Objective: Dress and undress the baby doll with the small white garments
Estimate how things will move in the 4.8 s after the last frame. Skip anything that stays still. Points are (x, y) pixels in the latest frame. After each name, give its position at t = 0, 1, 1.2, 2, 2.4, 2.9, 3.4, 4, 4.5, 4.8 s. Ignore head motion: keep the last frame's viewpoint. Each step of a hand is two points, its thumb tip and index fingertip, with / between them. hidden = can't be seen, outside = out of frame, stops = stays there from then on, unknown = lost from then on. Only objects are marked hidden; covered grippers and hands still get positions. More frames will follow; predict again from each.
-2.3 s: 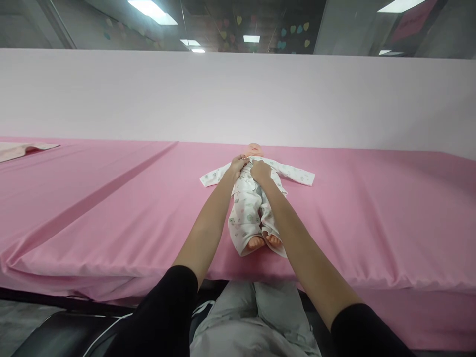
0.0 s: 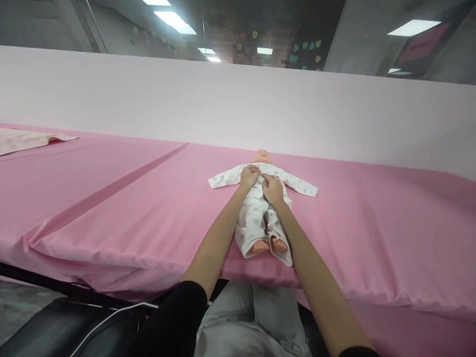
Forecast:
left hand: (259, 172)/(259, 170) (259, 184)/(264, 183) stops
right hand: (265, 182)/(261, 174) (266, 187)/(266, 183) stops

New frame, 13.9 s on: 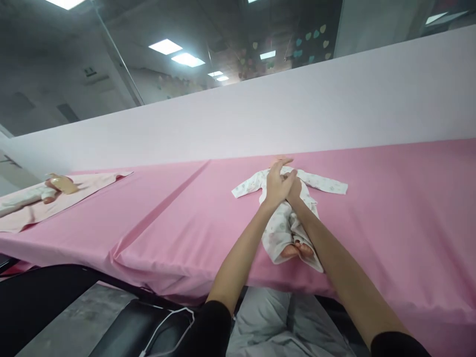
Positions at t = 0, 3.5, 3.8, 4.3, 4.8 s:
left hand: (299, 170)/(294, 162) (288, 154)/(293, 150) (283, 183)/(285, 181) (278, 190)/(283, 189) (278, 191)/(283, 189)

